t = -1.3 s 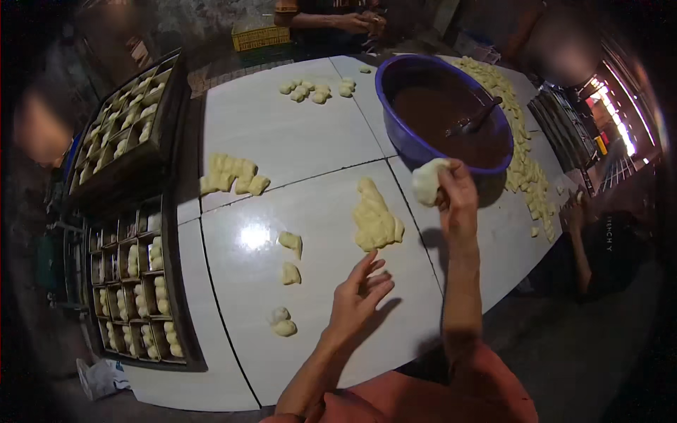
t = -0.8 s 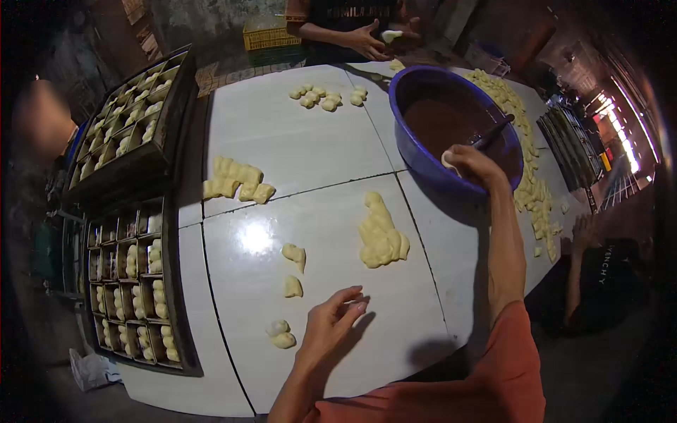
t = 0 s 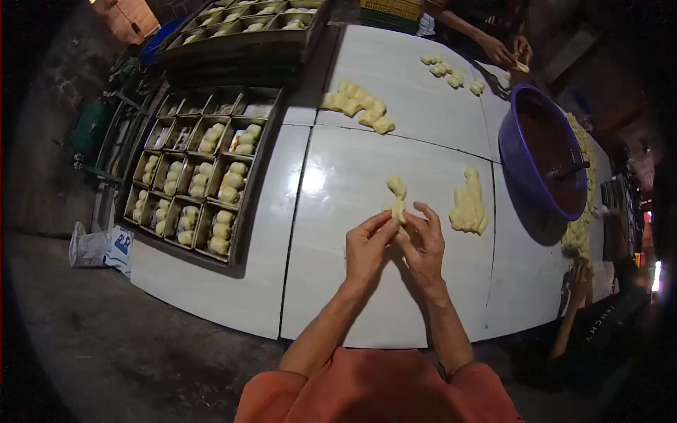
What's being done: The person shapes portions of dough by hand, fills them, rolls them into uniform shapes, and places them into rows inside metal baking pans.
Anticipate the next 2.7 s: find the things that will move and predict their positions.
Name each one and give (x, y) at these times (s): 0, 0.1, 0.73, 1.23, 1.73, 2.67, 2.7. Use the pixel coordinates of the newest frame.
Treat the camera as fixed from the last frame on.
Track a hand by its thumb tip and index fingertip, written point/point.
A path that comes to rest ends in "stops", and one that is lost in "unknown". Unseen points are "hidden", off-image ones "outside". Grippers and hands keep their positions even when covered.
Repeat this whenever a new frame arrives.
pale dough bun: (399, 214) (396, 217) (389, 227) (362, 237) (354, 235) hidden hidden
left hand: (394, 222)/(395, 214) (393, 223)/(390, 212) (376, 225)/(380, 218) (356, 218)/(364, 221) (368, 277)/(342, 229) (190, 140)/(190, 121) (190, 144)/(190, 124)
right hand: (401, 232)/(407, 215) (397, 230)/(397, 221) (378, 237)/(387, 228) (364, 243)/(367, 225) (367, 231)/(364, 226) (355, 183)/(358, 177) (371, 184)/(375, 179)

